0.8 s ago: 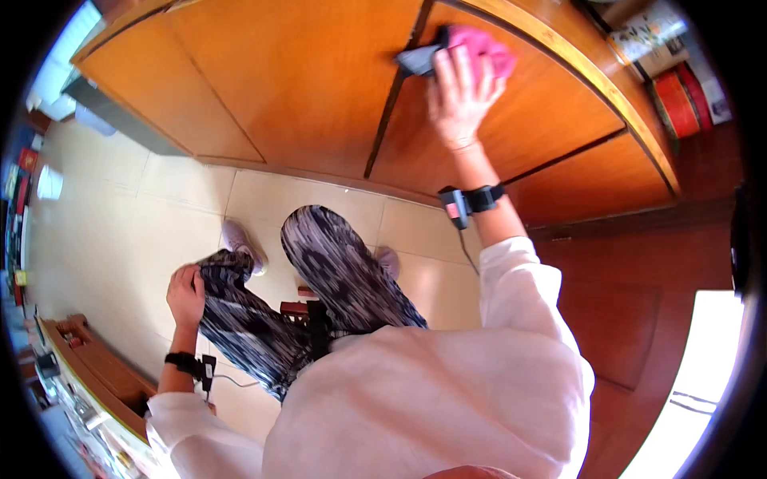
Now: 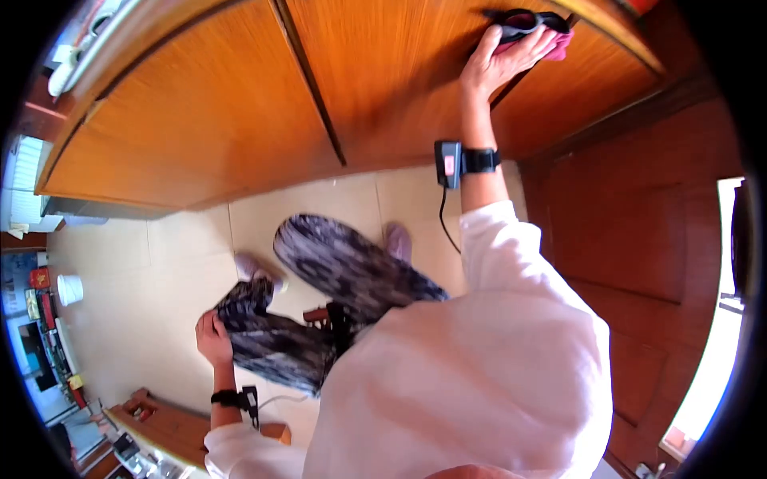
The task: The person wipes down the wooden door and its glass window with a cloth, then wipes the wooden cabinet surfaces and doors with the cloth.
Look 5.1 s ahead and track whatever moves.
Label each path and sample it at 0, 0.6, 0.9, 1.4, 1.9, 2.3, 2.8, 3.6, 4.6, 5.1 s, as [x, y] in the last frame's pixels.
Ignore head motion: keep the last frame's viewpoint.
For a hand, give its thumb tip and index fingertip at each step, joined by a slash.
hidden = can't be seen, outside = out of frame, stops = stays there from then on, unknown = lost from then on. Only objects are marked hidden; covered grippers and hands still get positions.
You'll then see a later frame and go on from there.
pink and dark gray cloth: [531, 32] [382, 154] [367, 149] [441, 151] [356, 163] [399, 162] [453, 139] [374, 159] [419, 156] [378, 159]
right hand: [489, 25]/[544, 26] [395, 144]/[381, 138] [383, 138]/[370, 131] [443, 140]/[436, 133] [362, 156]/[354, 151] [412, 146]/[398, 150] [462, 130]/[454, 122] [380, 150]/[371, 144] [423, 143]/[411, 141] [387, 147]/[377, 143]

